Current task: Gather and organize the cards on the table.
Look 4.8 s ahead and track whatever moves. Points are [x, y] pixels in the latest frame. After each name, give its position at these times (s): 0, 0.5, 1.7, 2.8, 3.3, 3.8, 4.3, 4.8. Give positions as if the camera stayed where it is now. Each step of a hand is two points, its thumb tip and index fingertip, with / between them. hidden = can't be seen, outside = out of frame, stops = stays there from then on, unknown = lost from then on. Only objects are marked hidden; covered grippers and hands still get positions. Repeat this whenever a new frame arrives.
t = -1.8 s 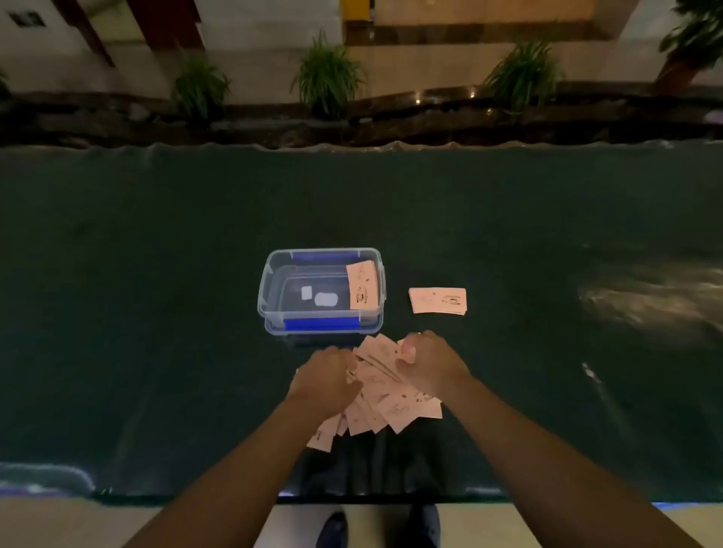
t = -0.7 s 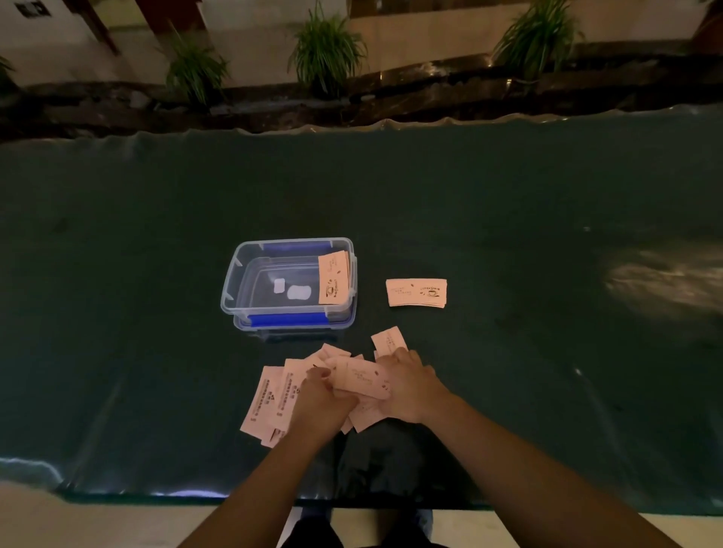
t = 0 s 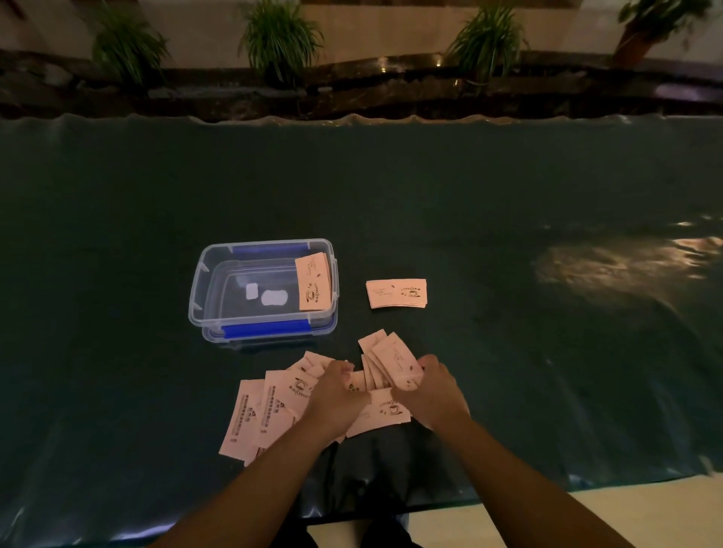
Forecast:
bunch of loose pink cards: [384, 373] [386, 368] [391, 372] [393, 365] [353, 380] [347, 390] [357, 395] [360, 395]
left hand: [366, 396]/[354, 364] [366, 429]/[371, 375] [381, 387]/[361, 365] [400, 403]/[397, 380] [327, 423]/[324, 408] [309, 415]/[300, 370] [326, 409]/[302, 372] [349, 429]/[350, 413]
right hand: [391, 391]/[413, 367] [383, 381]/[409, 359] [401, 385]/[426, 366] [408, 392]/[410, 376] [377, 394]/[373, 374] [366, 416]/[367, 378] [364, 413]/[371, 392] [364, 414]/[375, 401]

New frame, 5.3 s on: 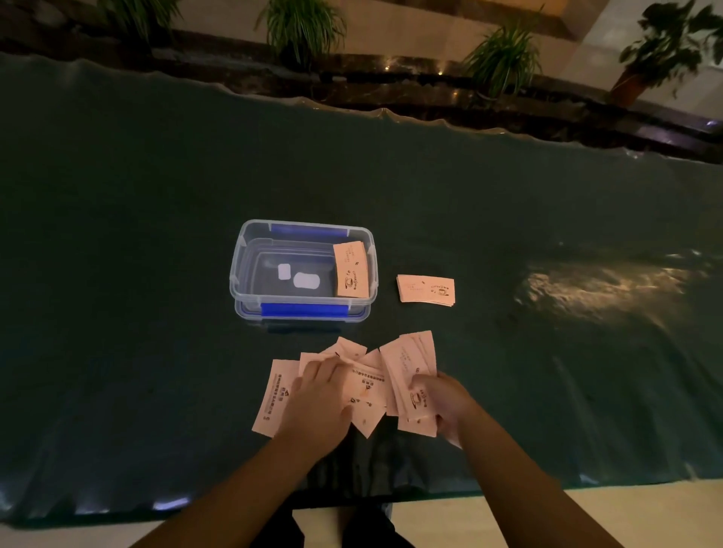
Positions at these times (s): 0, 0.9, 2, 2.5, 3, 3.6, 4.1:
bunch of loose pink cards: [401, 381] [400, 387] [425, 385] [414, 379] [405, 381] [414, 403] [428, 385]
left hand: [353, 400]/[352, 362] [346, 405]/[345, 365] [394, 423]/[386, 375] [404, 420]/[388, 376] [376, 388]/[370, 354] [356, 378]/[385, 342] [369, 366]/[386, 343]
right hand: [409, 390]/[407, 381] [399, 400]/[399, 393] [430, 399]/[431, 384] [422, 399]/[419, 370] [417, 419]/[412, 377] [421, 431]/[420, 393] [429, 396]/[423, 378]

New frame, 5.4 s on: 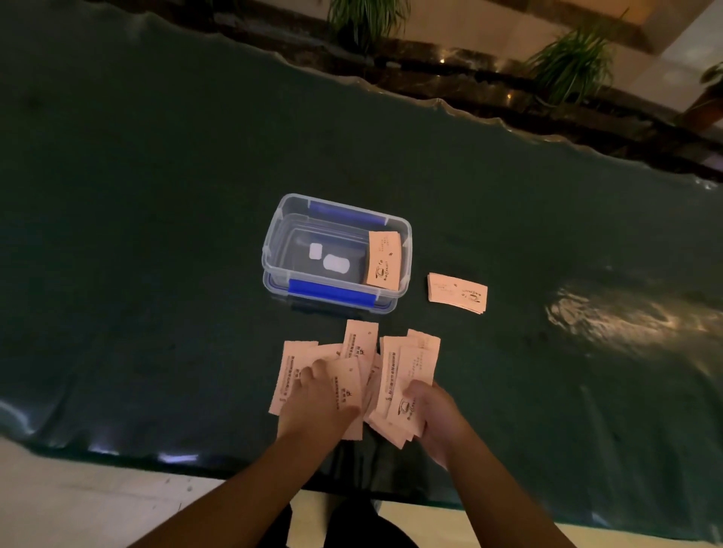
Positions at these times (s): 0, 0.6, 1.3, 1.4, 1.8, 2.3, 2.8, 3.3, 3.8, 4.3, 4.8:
bunch of loose pink cards: [398, 381] [402, 380] [438, 375] [433, 374] [421, 370] [388, 366] [345, 377] [374, 380] [360, 382] [329, 387] [331, 380]
left hand: [358, 402]/[328, 364] [378, 393]/[385, 382] [389, 395]/[405, 371] [397, 393]/[402, 367] [403, 410]/[400, 359] [341, 394]/[353, 340] [320, 377]/[308, 343] [302, 395]/[268, 372] [297, 387]/[294, 354] [305, 372]/[302, 376] [314, 368]/[316, 352]
right hand: [404, 398]/[397, 377] [409, 399]/[406, 378] [448, 386]/[444, 368] [442, 380]/[441, 363] [425, 381]/[425, 364] [394, 385]/[388, 353] [357, 400]/[355, 352] [377, 399]/[379, 368] [366, 394]/[362, 371] [337, 407]/[334, 376] [315, 384]/[327, 366]

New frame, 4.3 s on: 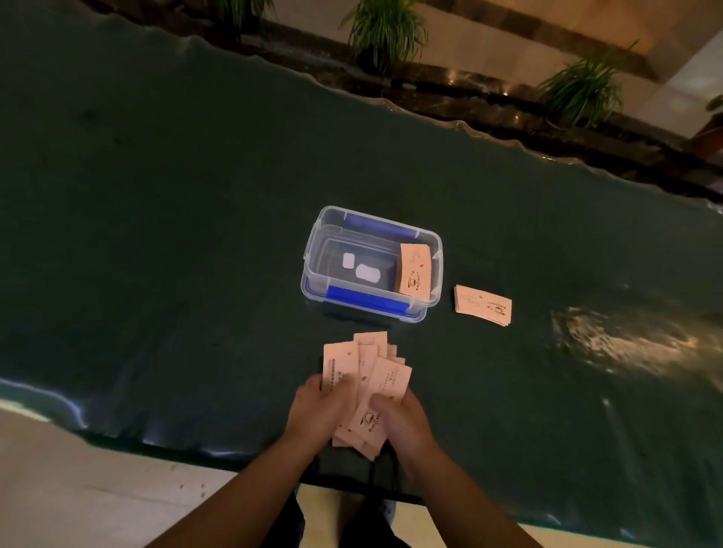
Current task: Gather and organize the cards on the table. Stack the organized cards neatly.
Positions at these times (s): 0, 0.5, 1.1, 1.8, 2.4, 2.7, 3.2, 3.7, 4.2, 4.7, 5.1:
bunch of loose pink cards: [366, 390] [368, 383] [377, 383] [505, 362] [513, 298] [502, 296] [492, 301] [492, 303] [505, 330] [523, 324] [506, 335]
left hand: [346, 374]/[340, 379] [352, 371]/[351, 356] [367, 369]/[370, 379] [517, 366]/[514, 360] [541, 307]/[526, 307] [531, 297]/[507, 320] [492, 268]/[452, 281] [494, 295]/[461, 289] [519, 322]/[505, 310] [552, 352]/[525, 307] [526, 372]/[495, 300]
right hand: [373, 410]/[369, 380] [354, 386]/[363, 370] [362, 388]/[369, 365] [515, 373]/[490, 339] [535, 308]/[545, 304] [518, 296]/[532, 288] [512, 293]/[522, 290] [508, 303]/[508, 299] [517, 350]/[502, 334] [505, 353]/[508, 318] [502, 369]/[515, 308]

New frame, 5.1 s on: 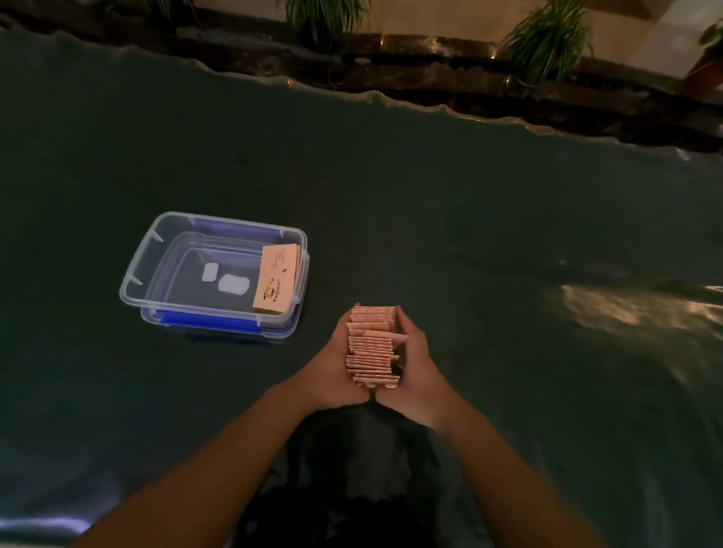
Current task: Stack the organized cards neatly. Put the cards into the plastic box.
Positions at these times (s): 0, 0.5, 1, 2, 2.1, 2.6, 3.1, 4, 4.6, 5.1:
bunch of loose pink cards: [373, 347] [380, 343] [373, 340] [378, 348] [378, 353] [377, 355] [379, 348] [356, 313] [240, 261] [206, 254]
left hand: [390, 392]/[365, 304] [401, 380]/[381, 305] [383, 384]/[376, 317] [366, 386]/[355, 321] [364, 390]/[351, 317] [366, 384]/[351, 319] [366, 375]/[354, 317] [344, 346]/[342, 292] [224, 254]/[233, 236] [198, 247]/[208, 239]
right hand: [356, 392]/[395, 310] [359, 379]/[392, 309] [361, 386]/[379, 321] [388, 382]/[416, 321] [390, 384]/[420, 323] [387, 386]/[414, 326] [389, 380]/[414, 331] [347, 371]/[371, 324] [233, 268]/[258, 236] [194, 244]/[223, 236]

